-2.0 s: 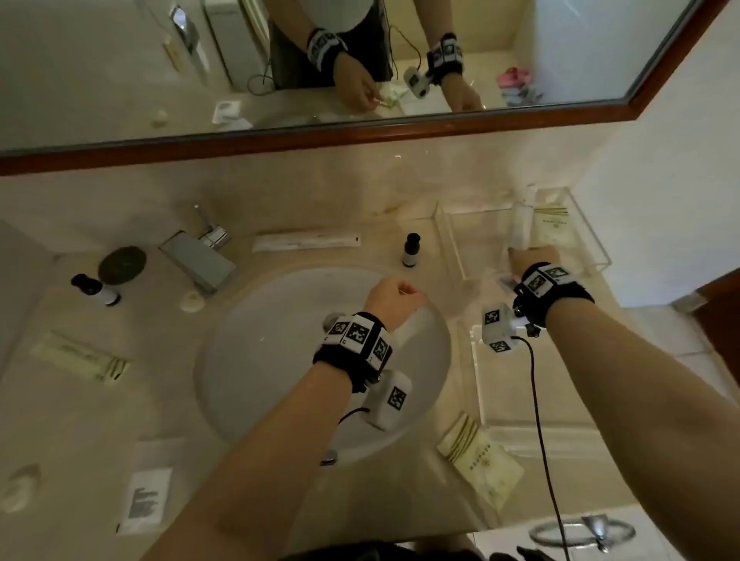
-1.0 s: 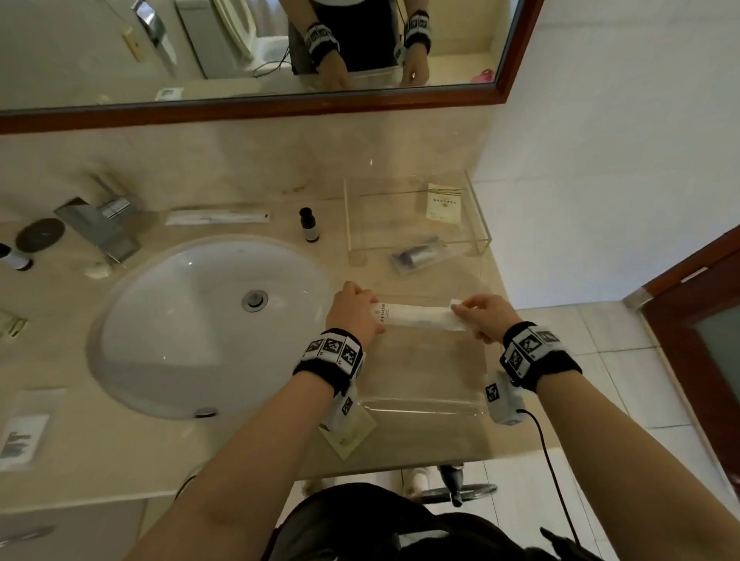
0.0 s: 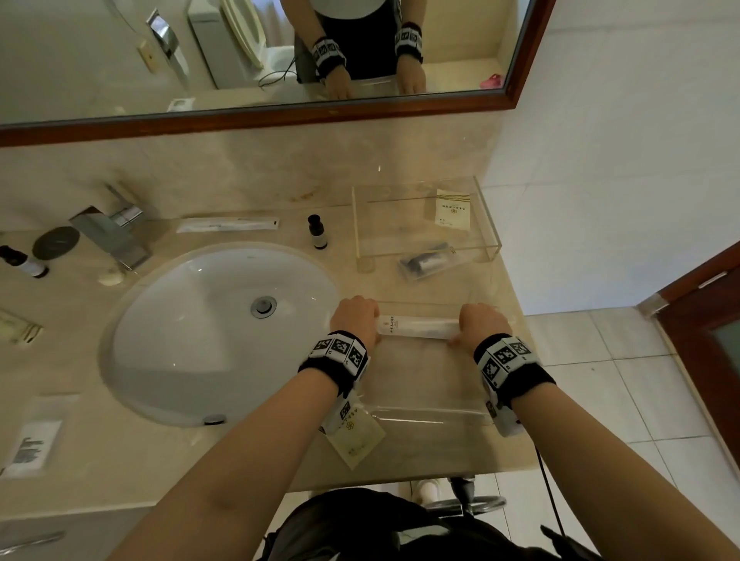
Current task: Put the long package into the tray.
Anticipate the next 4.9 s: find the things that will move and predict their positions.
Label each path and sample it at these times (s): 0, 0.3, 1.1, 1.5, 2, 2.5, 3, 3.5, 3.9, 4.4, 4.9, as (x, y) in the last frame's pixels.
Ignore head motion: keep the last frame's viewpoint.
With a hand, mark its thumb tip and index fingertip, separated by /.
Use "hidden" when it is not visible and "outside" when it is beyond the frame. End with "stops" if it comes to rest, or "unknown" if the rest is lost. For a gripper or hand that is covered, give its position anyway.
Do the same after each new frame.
long white package: (228, 224) (228, 224) (228, 224) (228, 224) (228, 224) (219, 222) (201, 229) (244, 247) (380, 298) (434, 345) (431, 348)
left hand: (381, 330)/(375, 313) (386, 325)/(375, 312) (377, 327)/(371, 307) (282, 306)/(286, 307) (206, 285)/(209, 291) (203, 265)/(206, 271) (193, 271)/(182, 259) (234, 244)/(211, 233) (341, 266)/(334, 263) (396, 334)/(390, 328) (390, 330)/(393, 324)
right hand: (449, 339)/(465, 324) (444, 331)/(465, 329) (448, 329)/(467, 317) (330, 274)/(348, 291) (243, 243)/(256, 235) (248, 238)/(254, 221) (239, 233)/(244, 234) (301, 255)/(305, 270) (410, 302)/(412, 313) (457, 352)/(468, 338) (452, 346)/(464, 332)

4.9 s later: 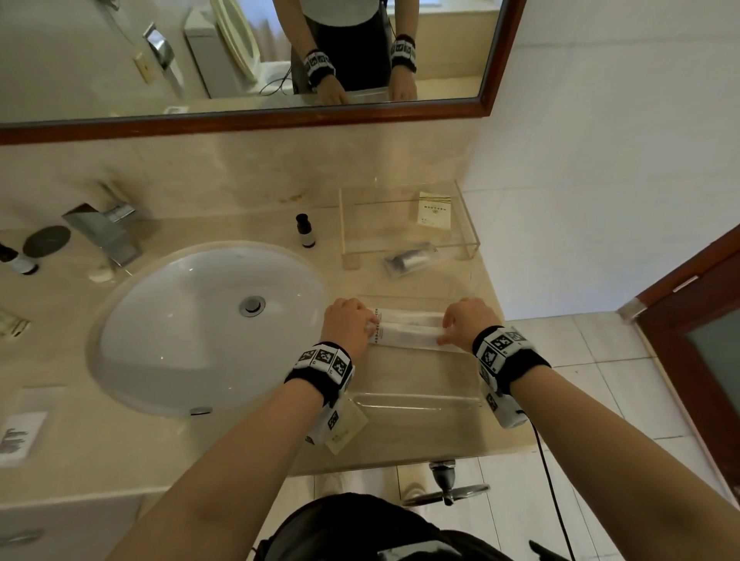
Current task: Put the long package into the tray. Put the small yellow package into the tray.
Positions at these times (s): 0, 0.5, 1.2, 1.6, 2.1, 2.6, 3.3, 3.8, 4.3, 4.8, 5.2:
small yellow striped packet: (346, 425) (346, 425) (346, 425) (346, 425) (346, 425) (340, 420) (400, 357) (382, 368) (378, 368) (374, 363) (384, 370)
left hand: (373, 321)/(378, 317) (381, 337)/(379, 324) (383, 335)/(379, 320) (334, 294)/(327, 299) (268, 328)/(263, 343) (258, 337)/(258, 367) (321, 318)/(327, 326) (357, 336)/(348, 336) (368, 372)/(351, 349) (368, 372)/(353, 348) (360, 302)/(346, 304)
right hand: (434, 336)/(445, 324) (435, 333)/(441, 328) (434, 340)/(446, 324) (416, 297)/(426, 304) (311, 396)/(305, 367) (310, 419)/(316, 383) (409, 333)/(422, 349) (401, 354)/(404, 353) (389, 353)/(405, 335) (375, 375)/(393, 369) (376, 328)/(405, 333)

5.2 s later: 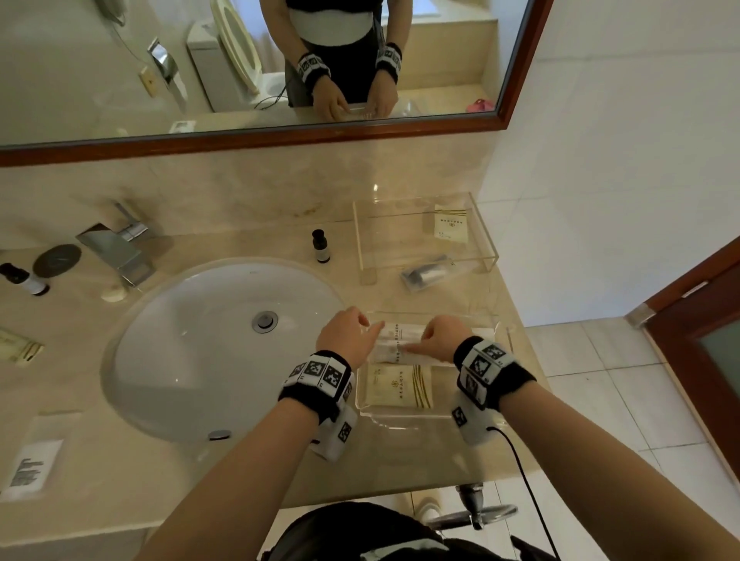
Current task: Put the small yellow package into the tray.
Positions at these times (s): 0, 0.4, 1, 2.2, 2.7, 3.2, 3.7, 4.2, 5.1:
small yellow striped packet: (451, 223) (451, 223) (451, 212) (469, 387) (456, 384) (463, 392) stops
narrow yellow packet: (17, 347) (17, 347) (17, 347) (17, 347) (17, 347) (17, 347) (17, 347) (17, 347) outside
left hand: (383, 320)/(367, 322) (384, 285)/(384, 295) (391, 289)/(389, 300) (445, 387)/(442, 361) (444, 386)/(440, 369) (442, 360)/(435, 356) (349, 325)/(349, 341) (195, 343)/(184, 369) (9, 393)/(20, 398)
right hand: (399, 347)/(430, 352) (450, 230)/(471, 225) (440, 232)/(453, 232) (487, 369)/(485, 366) (449, 400)/(465, 389) (438, 364)/(472, 381) (416, 301)/(420, 325) (260, 287)/(267, 301) (1, 366)/(30, 328)

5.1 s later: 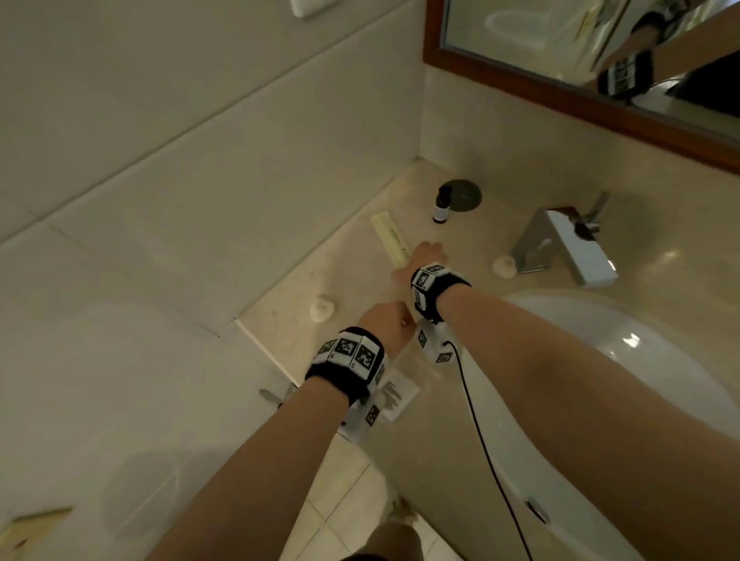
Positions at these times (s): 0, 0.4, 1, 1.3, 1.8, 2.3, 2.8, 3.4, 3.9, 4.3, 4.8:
narrow yellow packet: (392, 239) (408, 249) outside outside outside outside outside outside outside outside outside
left hand: (410, 319)/(404, 321) (418, 327)/(407, 328) (734, 381)/(695, 387) outside outside outside outside outside outside outside outside
right hand: (395, 274)/(422, 253) (423, 265)/(431, 271) outside outside outside outside outside outside outside outside outside

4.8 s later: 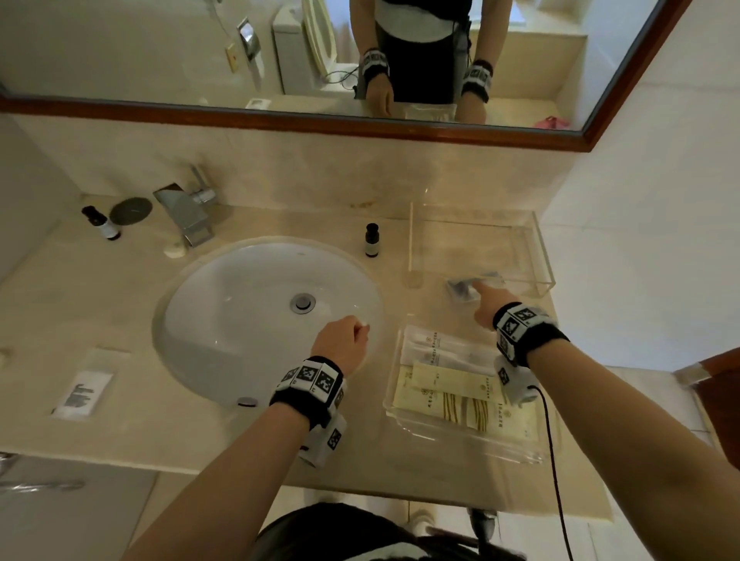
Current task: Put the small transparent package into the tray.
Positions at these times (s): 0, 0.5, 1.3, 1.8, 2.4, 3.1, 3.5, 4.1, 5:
transparent packet with dark item: (474, 287) (469, 295) (465, 297) (455, 384) (450, 379) (442, 400) (440, 406) (432, 405) (432, 405)
small clear packet with white printed insert: (84, 390) (84, 390) (84, 390) (84, 390) (84, 390) (84, 390) (84, 390) (84, 390) (95, 353)
left hand: (367, 323)/(361, 337) (350, 330)/(345, 346) (414, 309)/(408, 298) (440, 341)/(439, 337) (423, 370)/(416, 355) (418, 390)/(410, 385) (410, 406)/(421, 377) (421, 381)/(415, 362) (120, 371)/(82, 367)
right hand: (480, 308)/(471, 285) (458, 290)/(470, 289) (456, 289)/(445, 291) (438, 378)/(441, 375) (476, 393)/(470, 391) (456, 413)/(463, 413) (448, 412)/(455, 388) (451, 392)/(464, 371) (193, 296)/(202, 307)

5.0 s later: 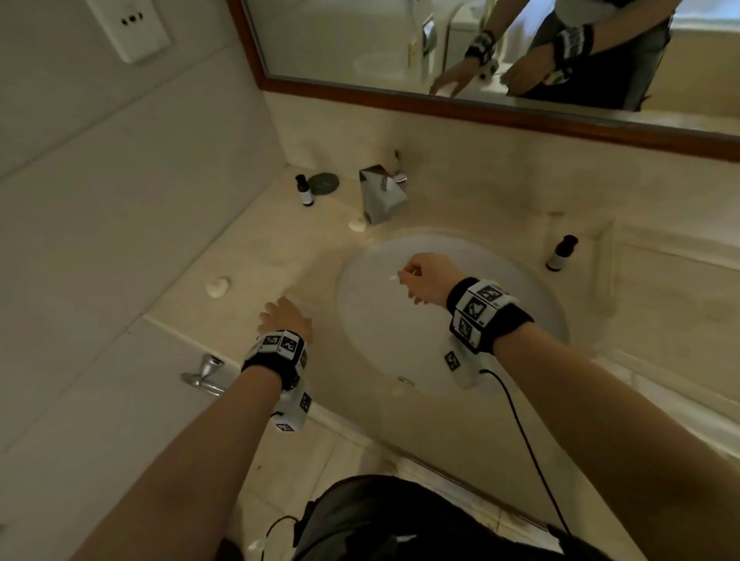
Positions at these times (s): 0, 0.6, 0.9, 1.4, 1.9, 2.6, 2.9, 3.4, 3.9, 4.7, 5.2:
transparent packet with dark item: (637, 456) (637, 456) (637, 456) (637, 456) (670, 471) (664, 473) (671, 478) (673, 471) stops
small clear packet with white printed insert: (304, 297) (301, 270) (399, 277) (685, 389) outside outside outside outside stops
left hand: (310, 319)/(282, 308) (317, 258)/(307, 274) (410, 264)/(410, 261) (643, 367)/(642, 374) (660, 476)/(659, 443) (653, 480)/(645, 442) (660, 482)/(659, 447) (667, 475)/(658, 439) (674, 481)/(668, 445) (676, 494)/(669, 446) (679, 478)/(648, 442)
right hand: (398, 270)/(402, 283) (330, 280)/(344, 272) (412, 279)/(415, 284) (667, 388)/(673, 392) outside outside/(737, 440) (728, 462)/(721, 459) (716, 485)/(722, 469) (693, 488)/(722, 487) (693, 486)/(701, 459) (685, 490)/(715, 469)

